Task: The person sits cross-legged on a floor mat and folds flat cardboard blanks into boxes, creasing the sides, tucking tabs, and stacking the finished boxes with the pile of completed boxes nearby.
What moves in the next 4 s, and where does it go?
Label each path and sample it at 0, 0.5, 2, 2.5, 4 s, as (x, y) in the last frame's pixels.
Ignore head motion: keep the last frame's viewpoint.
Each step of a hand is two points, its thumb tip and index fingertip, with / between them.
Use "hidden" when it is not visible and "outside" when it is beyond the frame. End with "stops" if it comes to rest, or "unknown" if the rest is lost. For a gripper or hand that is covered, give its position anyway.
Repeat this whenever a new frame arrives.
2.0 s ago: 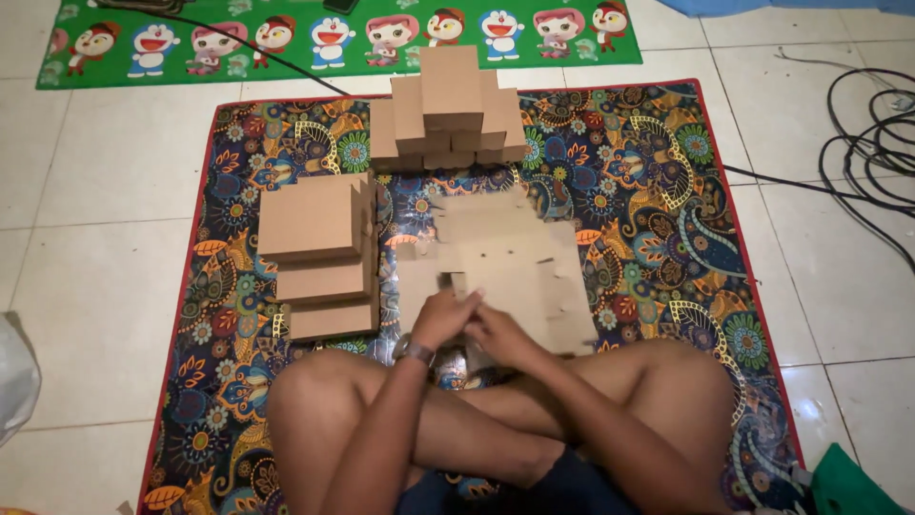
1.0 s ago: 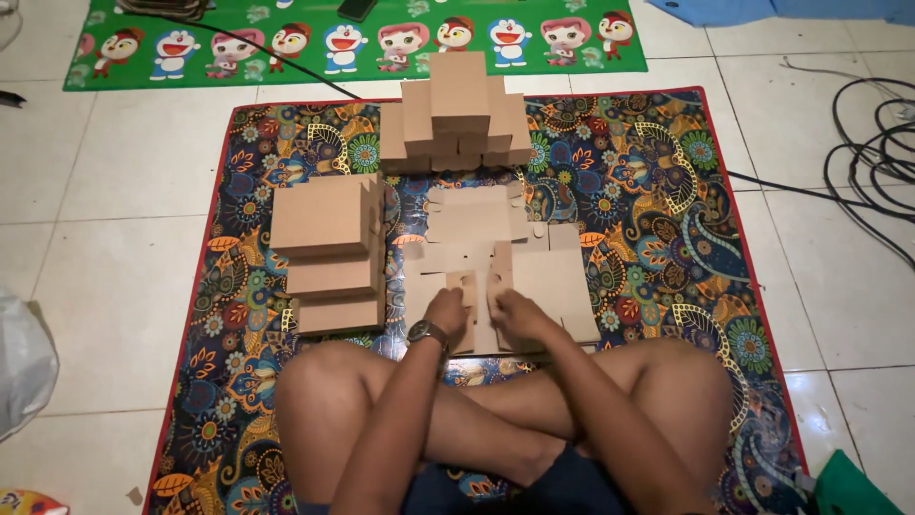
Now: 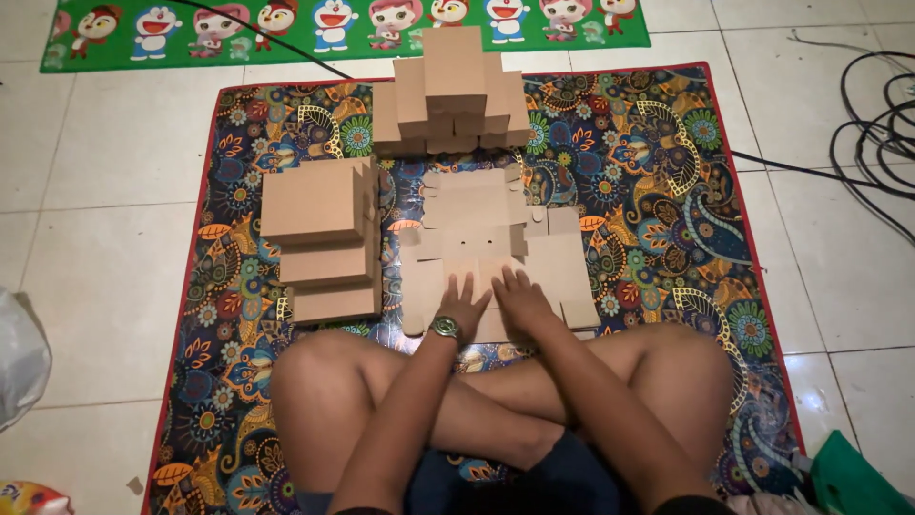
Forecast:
left hand: (465, 319)/(489, 291) (468, 322)/(489, 292) (478, 320)/(497, 308) (475, 319)/(497, 306) (476, 319)/(462, 270)
right hand: (511, 317)/(494, 281) (513, 297)/(503, 281) (518, 324)/(511, 308) (518, 330)/(509, 298) (502, 323)/(477, 310)

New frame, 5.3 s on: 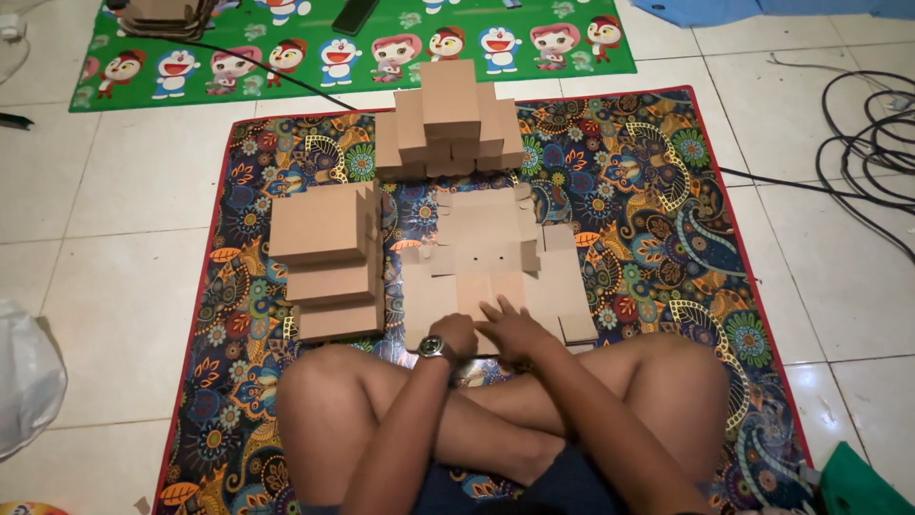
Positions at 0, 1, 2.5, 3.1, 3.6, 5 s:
die-cut brown cardboard box blank: (488, 267) (486, 283) (486, 289) (488, 289) (487, 291) (491, 297)
left hand: (472, 340)/(464, 338) (467, 299)/(462, 295) (463, 307)/(462, 287) (476, 303)/(472, 302) (474, 310)/(473, 303) (470, 310)/(455, 310)
right hand: (502, 362)/(474, 326) (507, 307)/(512, 282) (509, 304)/(506, 290) (514, 307)/(506, 290) (512, 310)/(506, 291) (508, 329)/(519, 328)

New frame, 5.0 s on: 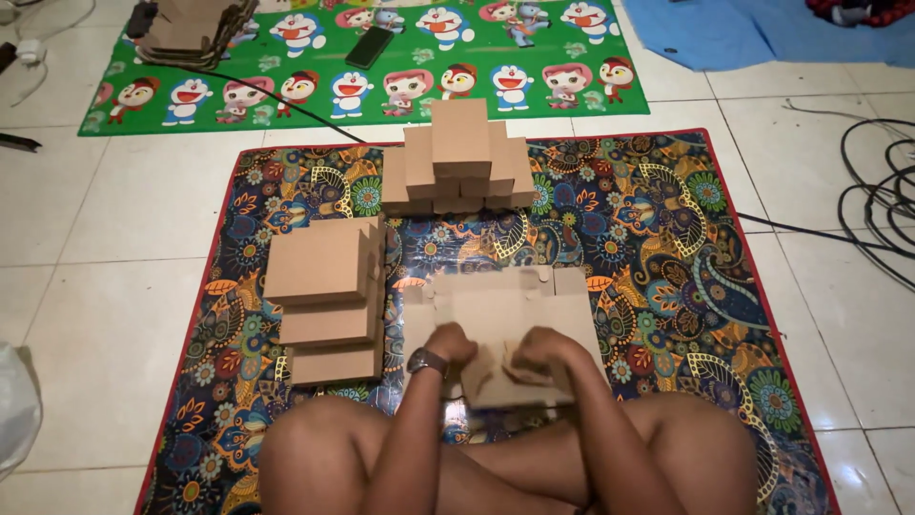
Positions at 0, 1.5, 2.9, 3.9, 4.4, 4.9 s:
die-cut brown cardboard box blank: (496, 336) (490, 355) (495, 362) (496, 355) stops
left hand: (474, 349)/(459, 348) (454, 333)/(459, 323) (468, 325)/(460, 300) (472, 297)/(455, 277) (444, 299)/(459, 283) (442, 301)/(464, 286)
right hand: (513, 373)/(525, 371) (520, 343)/(508, 320) (521, 333)/(521, 298) (526, 288)/(529, 280) (546, 292)/(530, 287) (548, 275)/(535, 265)

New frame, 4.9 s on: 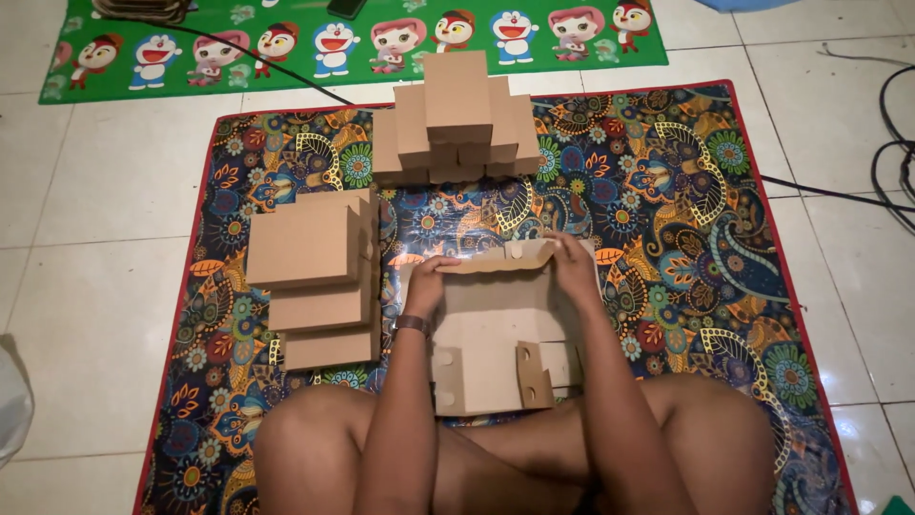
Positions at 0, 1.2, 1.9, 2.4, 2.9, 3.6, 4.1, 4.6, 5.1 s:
left hand: (439, 276)/(462, 260) (466, 265)/(462, 259) (528, 338)/(505, 295) (515, 352)/(510, 351) (492, 332)/(478, 308) (498, 344)/(488, 312) (514, 373)/(511, 341) (509, 375)/(504, 380) (505, 381)/(497, 382)
right hand: (551, 246)/(537, 237) (532, 254)/(537, 255) (530, 263)/(533, 262) (503, 307)/(492, 298) (455, 305)/(460, 285) (513, 342)/(497, 298) (531, 272)/(517, 264) (518, 349)/(519, 343) (478, 317)/(493, 297)

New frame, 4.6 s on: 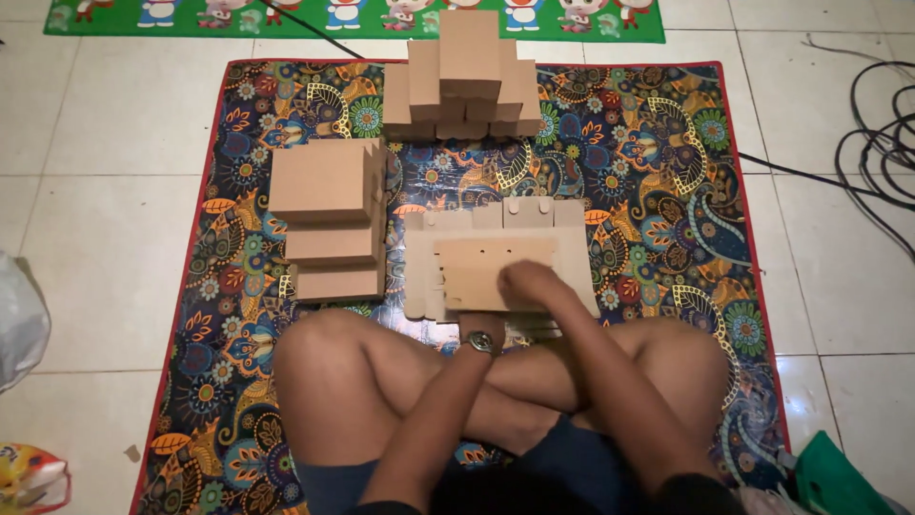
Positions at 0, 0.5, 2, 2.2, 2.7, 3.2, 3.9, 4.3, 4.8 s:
die-cut brown cardboard box blank: (495, 275) (492, 277) (492, 242) (495, 245) (493, 239) (493, 237) (506, 235) stops
left hand: (494, 322)/(489, 328) (489, 328)/(482, 330) (458, 315)/(456, 319) (471, 313)/(460, 314) (487, 302)/(473, 270) (476, 301)/(478, 283) (457, 273)/(457, 278) (486, 291)/(480, 290) (484, 293)/(482, 299)
right hand: (505, 295)/(505, 291) (469, 264)/(483, 248) (543, 309)/(542, 315) (541, 306)/(536, 304) (516, 301)/(517, 271) (498, 296)/(497, 281) (480, 308)/(491, 307) (492, 291)/(494, 291) (493, 293)/(491, 289)

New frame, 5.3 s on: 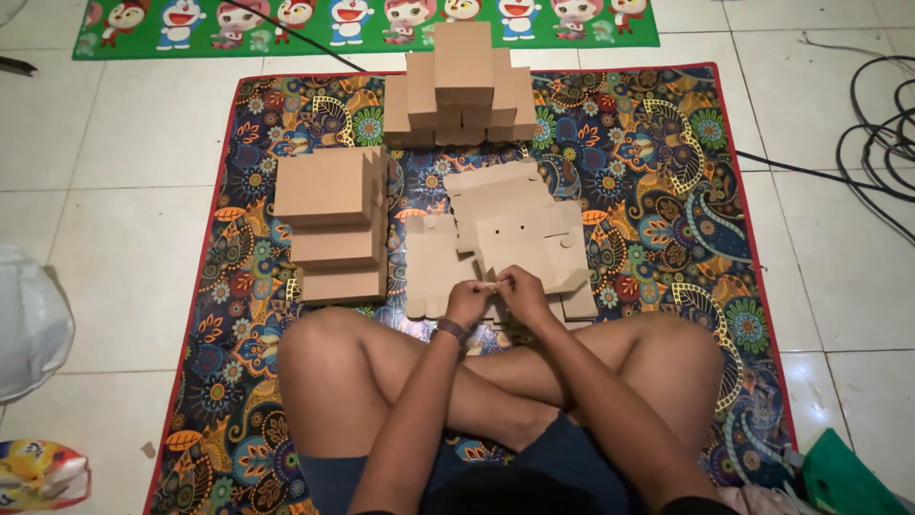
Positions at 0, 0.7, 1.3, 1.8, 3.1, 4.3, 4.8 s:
die-cut brown cardboard box blank: (512, 232) (512, 232) (511, 243) (518, 242) (490, 232) (478, 232) (482, 232)
left hand: (493, 290)/(491, 296) (490, 282)/(490, 289) (503, 287)/(483, 274) (499, 288)/(487, 265) (461, 270)/(440, 256) (504, 286)/(508, 271) (498, 285)/(499, 258)
right hand: (499, 287)/(499, 281) (496, 292)/(499, 284) (498, 299)/(493, 287) (499, 296)/(499, 291) (545, 274)/(555, 264) (511, 281)/(522, 271) (505, 273)/(520, 266)

